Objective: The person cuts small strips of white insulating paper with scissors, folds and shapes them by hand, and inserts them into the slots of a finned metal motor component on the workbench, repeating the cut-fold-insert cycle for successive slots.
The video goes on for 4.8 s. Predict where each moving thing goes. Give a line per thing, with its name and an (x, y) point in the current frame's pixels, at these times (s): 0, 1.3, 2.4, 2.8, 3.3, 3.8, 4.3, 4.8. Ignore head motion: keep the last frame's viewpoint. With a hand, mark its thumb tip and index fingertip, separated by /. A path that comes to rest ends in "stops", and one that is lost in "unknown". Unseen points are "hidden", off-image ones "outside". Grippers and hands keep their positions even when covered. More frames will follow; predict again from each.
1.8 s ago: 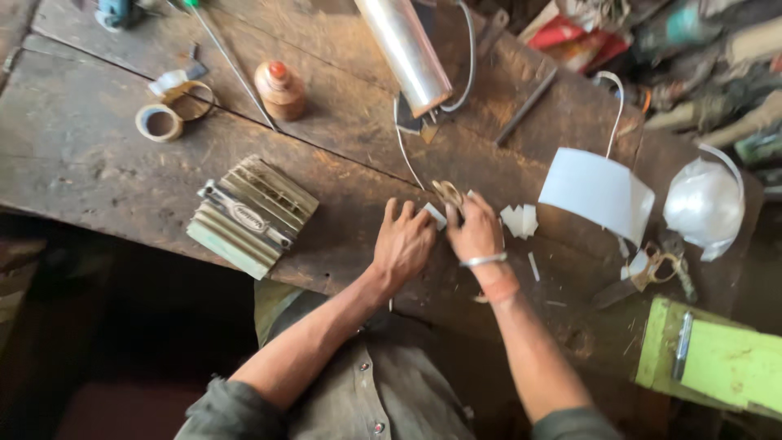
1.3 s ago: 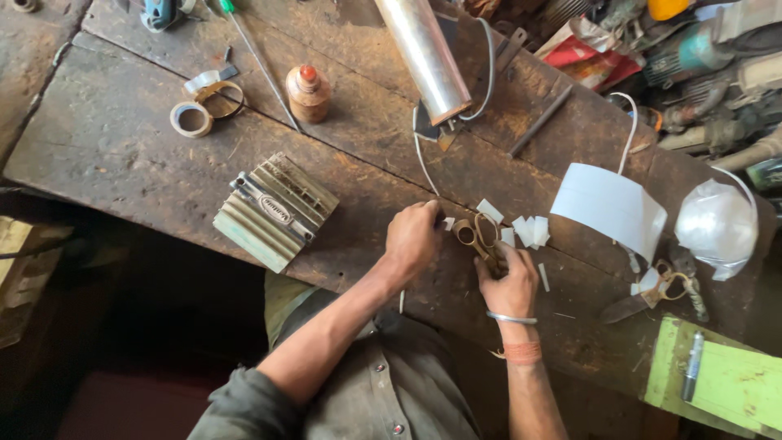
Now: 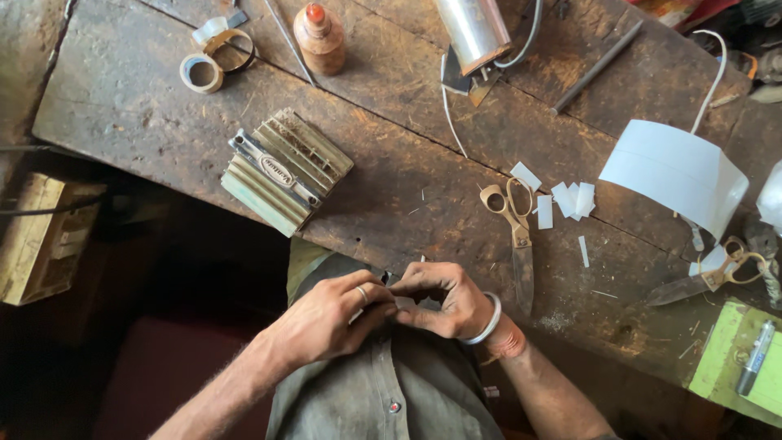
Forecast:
finned metal motor housing: (287, 171) (301, 152) (301, 151) (302, 153) (308, 153) (310, 150) (293, 165) (273, 183)
left hand: (385, 317)/(389, 304) (265, 140)/(250, 99) (285, 120)/(287, 125) (284, 122)/(284, 136) (287, 123)/(286, 140) (290, 118)/(289, 133) (259, 145)/(266, 152) (197, 187)/(201, 184)
right hand: (402, 316)/(396, 298) (331, 183)/(338, 174) (332, 193)/(337, 168) (334, 186)/(335, 173) (338, 181)/(343, 168) (336, 181)/(338, 167) (419, 198)/(421, 189) (540, 225)/(552, 223)

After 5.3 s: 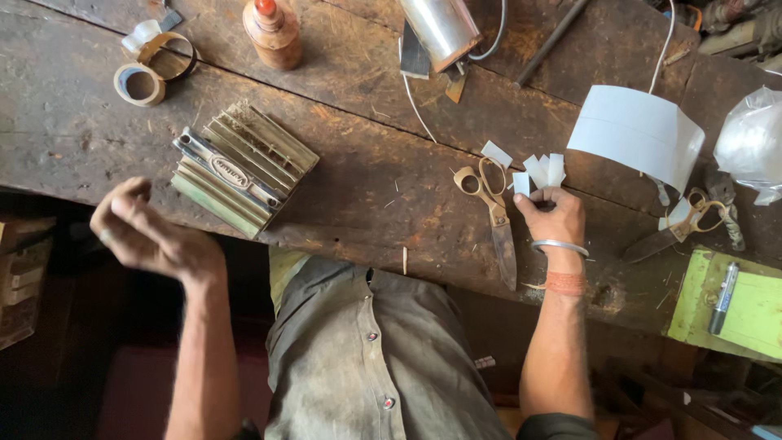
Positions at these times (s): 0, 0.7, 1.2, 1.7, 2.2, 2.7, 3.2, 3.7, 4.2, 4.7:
brass-handled scissors: (497, 215) (497, 215) (497, 215) (497, 215) (497, 215) (497, 215) (497, 215) (497, 215) (497, 215) (511, 193)
small white insulating paper strip: (522, 185) (411, 274) (397, 284) (401, 298) (420, 278) (409, 307) (388, 323) (374, 330) (385, 296) (420, 171)
left hand: (117, 200)/(135, 185) (393, 283)/(398, 273) (390, 292)/(399, 283) (394, 302)/(397, 288) (417, 292)/(408, 266) (405, 320)/(409, 312) (391, 323)/(398, 312) (379, 307)/(381, 310) (385, 283)/(384, 277) (433, 204)/(429, 203)
right hand: (519, 198)/(533, 200) (414, 277)/(408, 265) (407, 292)/(405, 284) (406, 302)/(411, 299) (432, 282)/(439, 272) (420, 314)/(422, 301) (413, 312)/(408, 311) (398, 305)/(396, 305) (406, 283)/(404, 279) (499, 197)/(505, 179)

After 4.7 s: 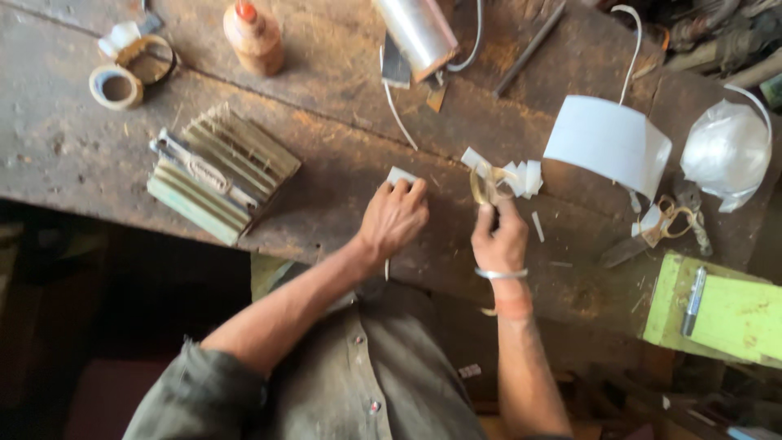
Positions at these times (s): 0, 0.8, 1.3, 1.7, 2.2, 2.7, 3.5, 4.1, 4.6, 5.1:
brass-handled scissors: (491, 199) (465, 180) (439, 198) (447, 172) (467, 170) (439, 172) (440, 160) (488, 193) (467, 188) (472, 220)
small white insulating paper strip: (402, 177) (413, 170) (417, 172) (421, 170) (434, 184) (432, 180) (430, 173) hidden hidden (412, 214)
left hand: (417, 211)/(412, 209) (441, 235)/(424, 179) (436, 242)/(424, 189) (443, 238)/(428, 180) (454, 218)/(430, 165) (439, 247)/(423, 183) (425, 238)/(421, 185) (454, 173)/(446, 156) (447, 171)/(434, 155) (418, 238)/(405, 203)
right hand: (480, 204)/(486, 186) (446, 183)/(456, 174) (441, 200)/(436, 186) (452, 178)/(451, 161) (457, 171)/(466, 161) (432, 175)/(436, 163) (444, 163)/(443, 148) (481, 195)/(495, 178) (455, 188)/(464, 170) (421, 219)/(422, 205)

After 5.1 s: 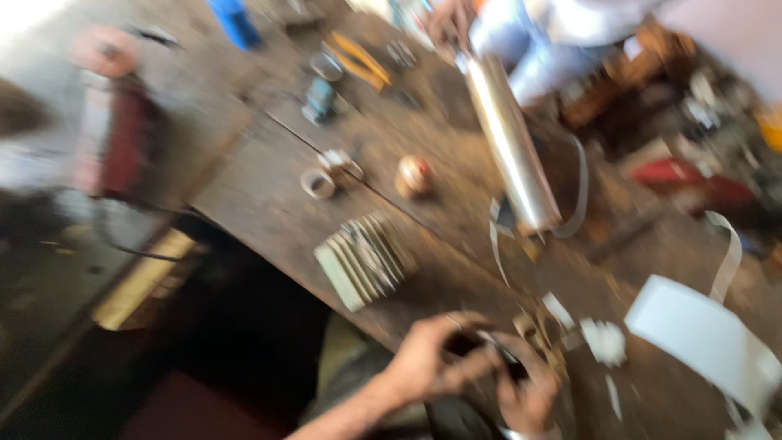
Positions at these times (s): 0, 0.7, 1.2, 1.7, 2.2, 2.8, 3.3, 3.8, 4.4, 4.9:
small white insulating paper strip: (489, 339) (440, 388) (444, 392) (450, 396) (457, 400) (439, 408) (435, 426) (441, 422) (448, 394) (443, 408)
left hand: (492, 361)/(486, 326) (434, 395)/(440, 395) (436, 405)/(442, 389) (437, 392)/(443, 389) (456, 422)/(459, 398) (435, 404)/(433, 402) (434, 404)/(437, 407) (438, 406)/(441, 413) (440, 394)/(444, 402) (432, 395)/(434, 398)
right hand: (495, 347)/(499, 334) (445, 401)/(446, 394) (445, 409)/(454, 401) (439, 404)/(451, 406) (462, 418)/(480, 369) (452, 421)/(448, 401) (446, 406)/(446, 410) (451, 399)/(454, 394) (453, 408)/(453, 405) (452, 395)/(457, 385)

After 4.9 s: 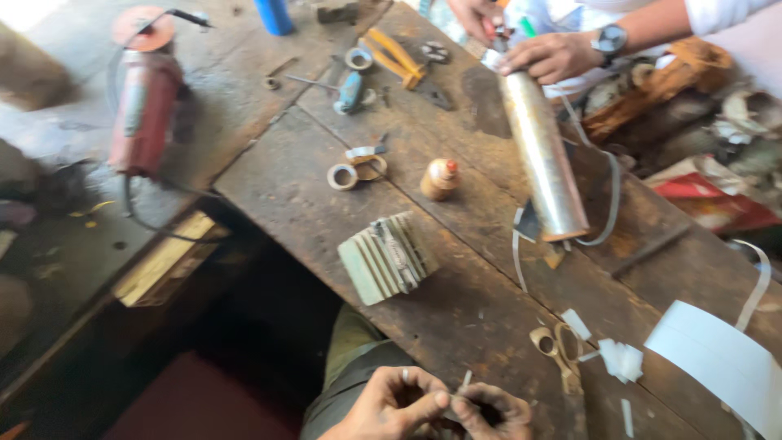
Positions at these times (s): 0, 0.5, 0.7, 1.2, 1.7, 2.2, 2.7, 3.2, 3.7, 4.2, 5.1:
brass-handled scissors: (569, 376) (569, 376) (569, 376) (569, 376) (569, 376) (569, 376) (569, 375) (553, 350) (543, 331) (525, 335) (555, 321)
small white insulating paper strip: (451, 412) (458, 394) (460, 386) (467, 367) (460, 389) (443, 410) (476, 349) (497, 309) (506, 306) (505, 307) hidden
left hand: (443, 398)/(443, 401) (432, 402)/(437, 399) (431, 405)/(430, 408) (463, 381)/(460, 370) (448, 392)/(446, 392) (447, 390)/(445, 394) (507, 336)/(505, 329) (497, 383)/(500, 343) (507, 383)/(508, 321) (501, 385)/(511, 325) (528, 358)/(524, 307)
right hand: (459, 399)/(464, 390) (441, 409)/(442, 403) (439, 418)/(439, 411) (472, 379)/(474, 368) (459, 398)/(464, 390) (458, 390)/(456, 394) (555, 373)/(580, 356) (539, 340)/(547, 334) (528, 330)/(532, 320) (524, 337)/(528, 321) (541, 315)/(555, 311)

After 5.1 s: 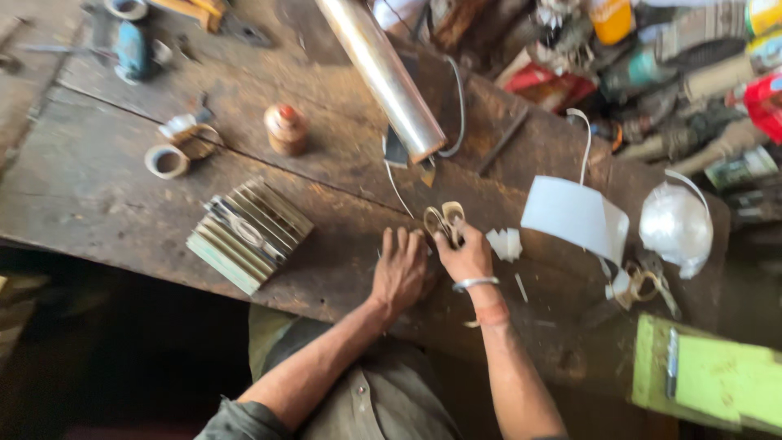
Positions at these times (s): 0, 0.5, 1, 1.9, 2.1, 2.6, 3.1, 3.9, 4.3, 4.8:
finned metal motor housing: (249, 236) (249, 236) (249, 236) (249, 236) (249, 236) (249, 236) (249, 236) (254, 231) (270, 207) (269, 210)
brass-handled scissors: (450, 232) (423, 238) (433, 229) (456, 262) (471, 283) stops
small white insulating paper strip: hidden hidden (418, 244) (419, 239) hidden hidden hidden (347, 265) (306, 228) hidden
left hand: (439, 273)/(422, 230) (421, 310)/(413, 250) (414, 302)/(408, 257) (418, 238)/(410, 221) (419, 261)/(408, 236) (344, 351)/(353, 342) (340, 365)/(343, 355) (231, 202)/(236, 218) (256, 163)/(245, 200) (257, 180)/(258, 191)
right hand: (438, 231)/(448, 223) (418, 243)/(421, 233) (433, 233)/(435, 225) (428, 279)/(433, 256) (419, 281)/(430, 244) (362, 349)/(357, 326) (354, 368)/(345, 346) (344, 272)/(347, 259) (298, 235)/(306, 225) (292, 232)/(299, 225)

